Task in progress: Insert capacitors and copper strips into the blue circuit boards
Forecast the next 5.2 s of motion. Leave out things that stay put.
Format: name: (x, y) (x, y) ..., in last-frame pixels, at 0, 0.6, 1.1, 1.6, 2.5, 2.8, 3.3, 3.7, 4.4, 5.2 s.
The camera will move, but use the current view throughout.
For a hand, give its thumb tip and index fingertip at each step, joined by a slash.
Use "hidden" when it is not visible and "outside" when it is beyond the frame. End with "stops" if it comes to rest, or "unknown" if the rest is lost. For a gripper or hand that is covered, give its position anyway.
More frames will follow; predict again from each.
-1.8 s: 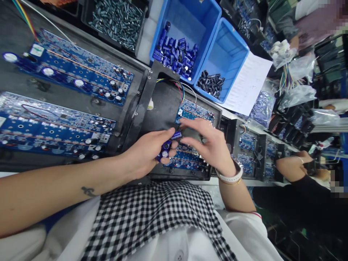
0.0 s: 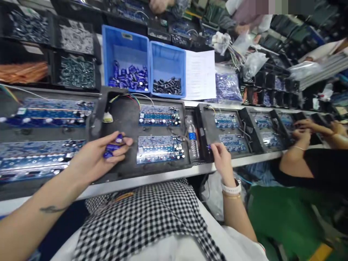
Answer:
bunch of blue capacitors: (113, 146) (122, 154) (69, 157) (100, 118) (128, 83) (124, 123) (132, 146) (129, 147) (128, 144) (130, 150)
black tray with two blue circuit boards: (146, 135) (151, 141) (126, 142) (46, 142) stops
black tray with two blue circuit boards: (226, 133) (212, 135) (196, 138) (147, 140) (139, 136) stops
blue capacitor: (209, 147) (193, 149) (168, 153) (91, 159) (161, 122) (155, 125) (156, 125) (152, 126) (152, 126) hidden
left hand: (122, 137)/(124, 138) (133, 138)/(136, 150) (94, 141)/(92, 151) (132, 75)/(125, 74) (136, 81)/(137, 83) (133, 115)/(136, 116) (135, 138)/(141, 138) (131, 136)/(138, 138) (130, 131)/(134, 135) (131, 138)/(138, 134)
right hand: (213, 145)/(211, 147) (194, 145)/(192, 148) (170, 149)/(169, 153) (95, 153)/(97, 157) (162, 123)/(159, 122) (159, 124)/(154, 125) (159, 124)/(154, 126) (159, 127)/(151, 129) (158, 126)/(152, 130) (149, 124)/(144, 126)

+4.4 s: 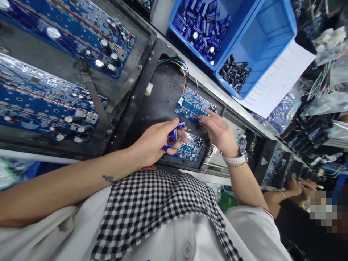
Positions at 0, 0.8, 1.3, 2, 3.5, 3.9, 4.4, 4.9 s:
bunch of blue capacitors: (173, 136) (170, 142) (164, 136) (167, 139) hidden hidden hidden hidden
bunch of black capacitors: hidden hidden hidden hidden (242, 72) (248, 55) (213, 96) (198, 142)
left hand: (180, 120)/(185, 130) (178, 129)/(187, 127) (171, 121)/(177, 123) (171, 129)/(179, 135) (246, 71)/(243, 69) (260, 49)/(261, 49) (228, 90)/(233, 91) (209, 135)/(213, 135)
right hand: (206, 125)/(195, 124) (197, 117)/(190, 114) (192, 122)/(181, 116) (182, 111)/(179, 107) (247, 101)/(239, 92) (240, 91)/(234, 89) (223, 118)/(217, 115) (215, 117)/(210, 117)

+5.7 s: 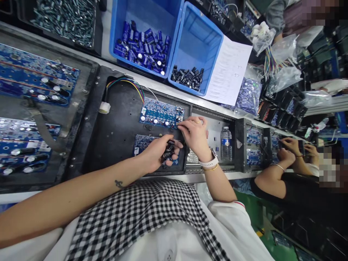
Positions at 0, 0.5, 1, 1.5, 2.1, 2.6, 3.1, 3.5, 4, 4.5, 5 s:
bunch of black capacitors: (169, 150) (166, 152) (169, 148) (169, 150) (168, 149) (171, 150) (164, 161) (160, 160) (159, 161) (161, 182) (156, 181)
left hand: (176, 135)/(181, 146) (177, 137)/(178, 140) (176, 135)/(180, 135) (177, 139)/(183, 138) (177, 137)/(176, 139) (178, 139)/(181, 142) (175, 150)/(178, 155) (173, 143)/(174, 152) (168, 150)/(171, 149) (169, 172)/(173, 174) (166, 168)/(170, 177)
right hand: (179, 126)/(178, 127) (178, 124)/(177, 125) (182, 130)/(179, 129) (183, 121)/(185, 123) (183, 120)/(184, 122) (185, 135)/(182, 132) (186, 127)/(185, 128) (185, 126)/(186, 126) (184, 132)/(180, 130) (177, 155)/(174, 153) (176, 161)/(169, 156)

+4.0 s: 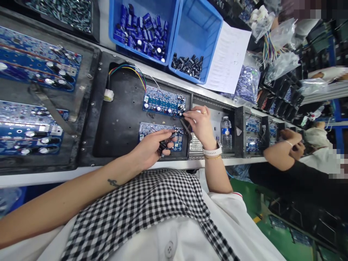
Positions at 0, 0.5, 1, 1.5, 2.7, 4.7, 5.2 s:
bunch of black capacitors: (164, 144) (167, 164) (162, 164) (165, 172) (165, 169) hidden hidden
left hand: (172, 134)/(175, 133) (174, 155)/(178, 156) (171, 152)/(175, 160) (173, 163)/(179, 163) (174, 159)/(178, 163) unknown
right hand: (186, 118)/(182, 117) (180, 140)/(177, 139) (179, 146)/(173, 142) (182, 151)/(176, 149) (186, 146)/(181, 145) (186, 149)/(186, 147) (186, 149)/(187, 148)

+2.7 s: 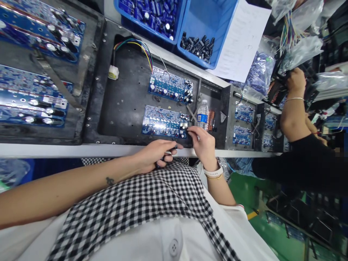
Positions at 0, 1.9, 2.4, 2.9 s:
right hand: (191, 132)/(185, 131) (191, 135)/(191, 133) stops

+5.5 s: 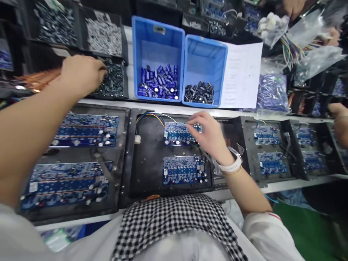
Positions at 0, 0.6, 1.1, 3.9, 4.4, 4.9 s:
small dark green capacitor: hidden (157, 113) (205, 128) hidden hidden hidden
bunch of copper strips: hidden hidden hidden (152, 148) (181, 172) (182, 167)
right hand: (187, 125)/(186, 126) (160, 116)/(148, 111) (208, 126)/(204, 129) (208, 161)/(203, 161) stops

